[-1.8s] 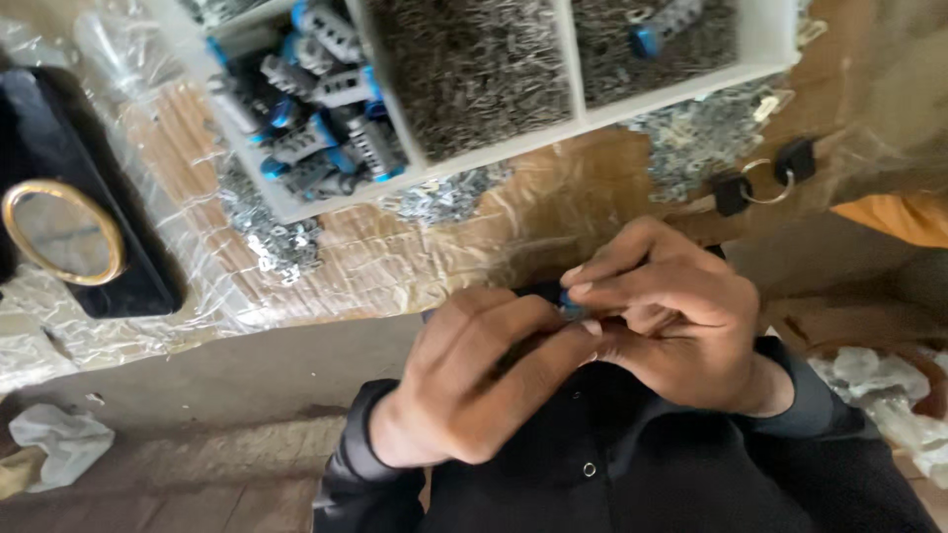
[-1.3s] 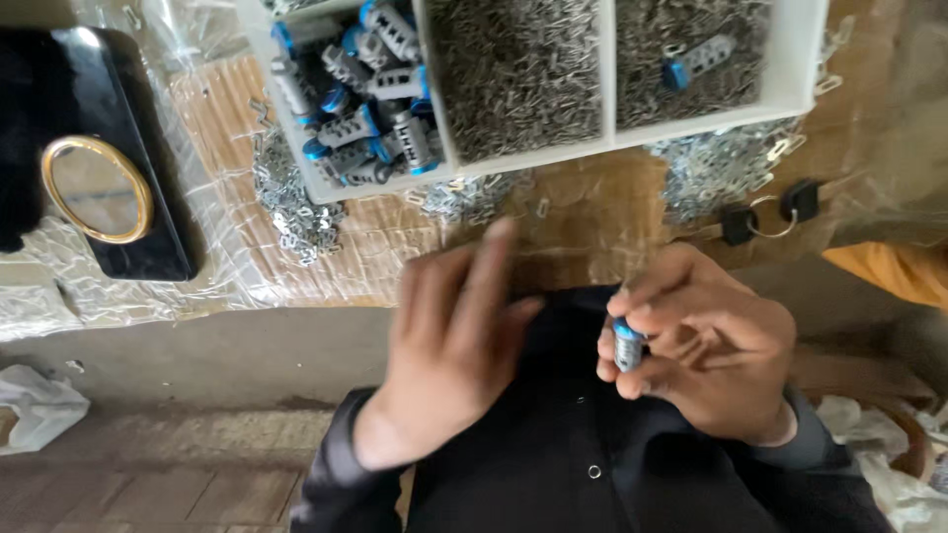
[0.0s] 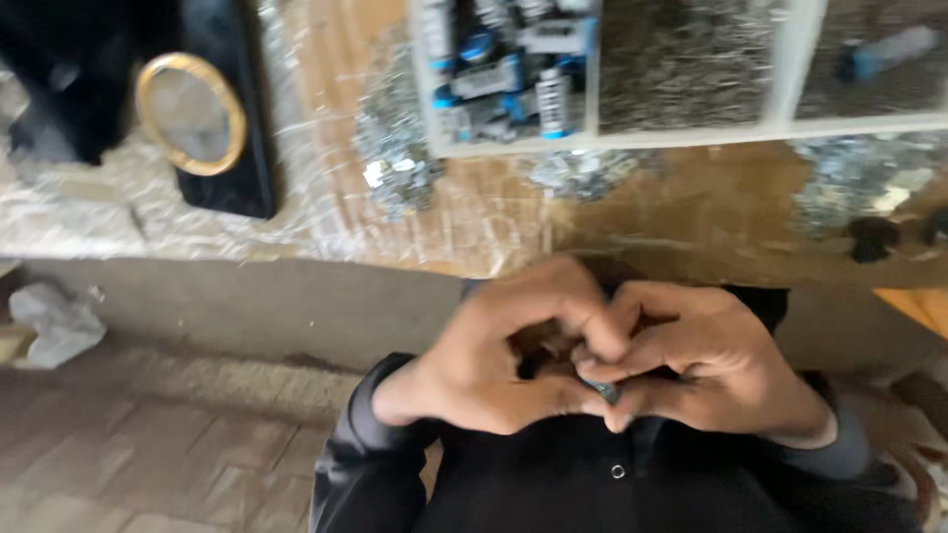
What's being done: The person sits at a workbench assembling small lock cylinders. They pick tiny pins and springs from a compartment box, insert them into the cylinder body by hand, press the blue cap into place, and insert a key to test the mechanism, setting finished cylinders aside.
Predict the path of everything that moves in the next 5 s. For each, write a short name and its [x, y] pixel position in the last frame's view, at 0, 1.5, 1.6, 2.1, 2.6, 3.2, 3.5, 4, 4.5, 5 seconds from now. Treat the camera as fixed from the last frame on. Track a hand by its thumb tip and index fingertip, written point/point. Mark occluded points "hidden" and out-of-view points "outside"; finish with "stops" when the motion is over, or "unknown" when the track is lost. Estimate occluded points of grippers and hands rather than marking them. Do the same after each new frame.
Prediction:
lock cylinder with blue cap: [603, 388] [808, 306] [784, 294] [554, 290] hidden hidden hidden hidden hidden hidden
pair of black-headed keys on a ring: [907, 237] [910, 236] [862, 298] hidden hidden hidden hidden hidden hidden hidden
lock cylinder with blue cap: [886, 53] [886, 53] [886, 53] [886, 53] [886, 53] [833, 75] [824, 85] [900, 16] [848, 1] [854, 33]
left hand: [584, 371]/[584, 344] [726, 253]/[772, 215] [731, 242]/[762, 209] [627, 260]/[630, 243] [682, 284]/[686, 278] [513, 135]/[509, 70] [661, 6]/[664, 14] [675, 50]/[653, 34] [719, 77]/[730, 32] [713, 96]/[699, 56]
right hand: [619, 393]/[603, 346] [803, 326]/[806, 293] [786, 305]/[790, 275] [583, 313]/[587, 288] [681, 392]/[707, 363] [846, 94]/[860, 55] [847, 87]/[854, 59] [827, 67]/outside [778, 61]/outside [749, 128]/[816, 39]

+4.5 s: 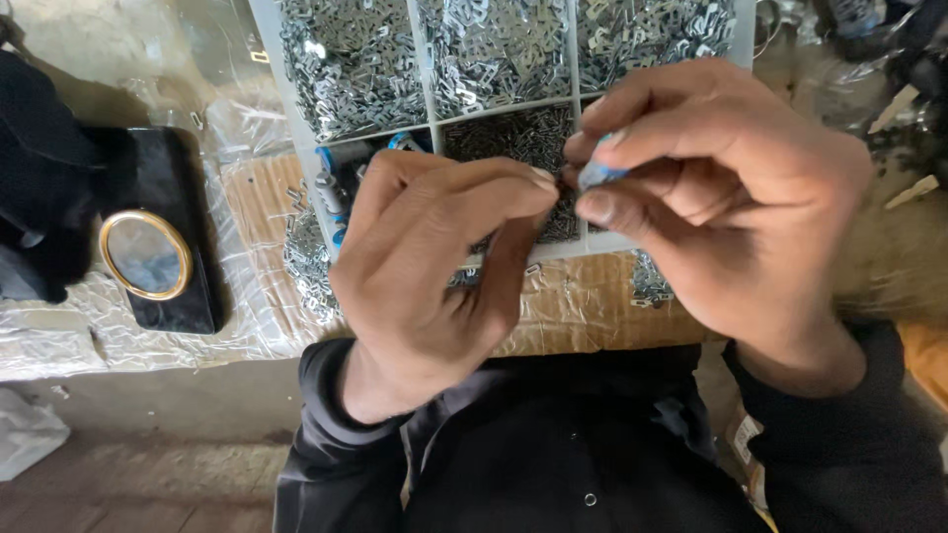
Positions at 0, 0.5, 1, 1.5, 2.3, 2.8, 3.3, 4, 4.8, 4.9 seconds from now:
lock cylinder with blue cap: [601, 167] [590, 201] [581, 204] [578, 199] [582, 204] [582, 207] [591, 186] [591, 196] stops
left hand: [551, 203]/[538, 184] [541, 223]/[518, 202] [537, 231]/[498, 207] [540, 231]/[491, 214] [532, 219]/[486, 195] [541, 231]/[498, 218] [545, 192]/[525, 168] [542, 230]/[508, 211] [539, 213]/[501, 192] [539, 216]/[500, 197]
right hand: [593, 188]/[612, 141] [578, 239]/[603, 180] [577, 230]/[587, 189] [567, 231]/[583, 179] [575, 225]/[597, 175] [578, 236]/[596, 184] [578, 214]/[599, 157] [583, 226]/[598, 171] [585, 210]/[610, 151] [581, 215]/[610, 165]

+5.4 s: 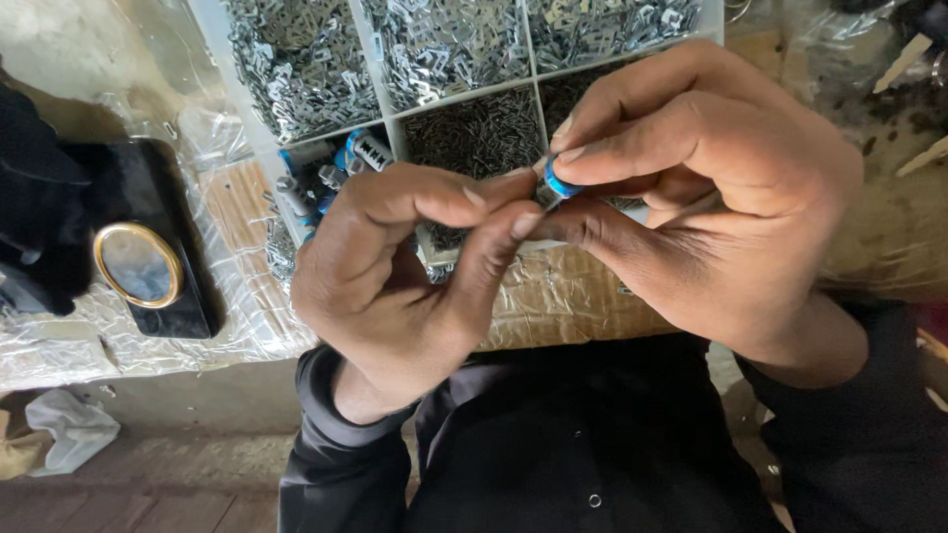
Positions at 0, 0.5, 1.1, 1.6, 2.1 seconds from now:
lock cylinder with blue cap: [554, 185] [560, 161] [561, 179] [548, 191] [537, 207]
left hand: [514, 223]/[463, 206] [521, 146]/[506, 128] [507, 192]/[499, 177] [513, 217]/[483, 211] [519, 220]/[469, 211]
right hand: [546, 203]/[573, 164] [562, 189]/[587, 114] [556, 198]/[584, 150] [550, 200]/[563, 171] [535, 202]/[550, 192]

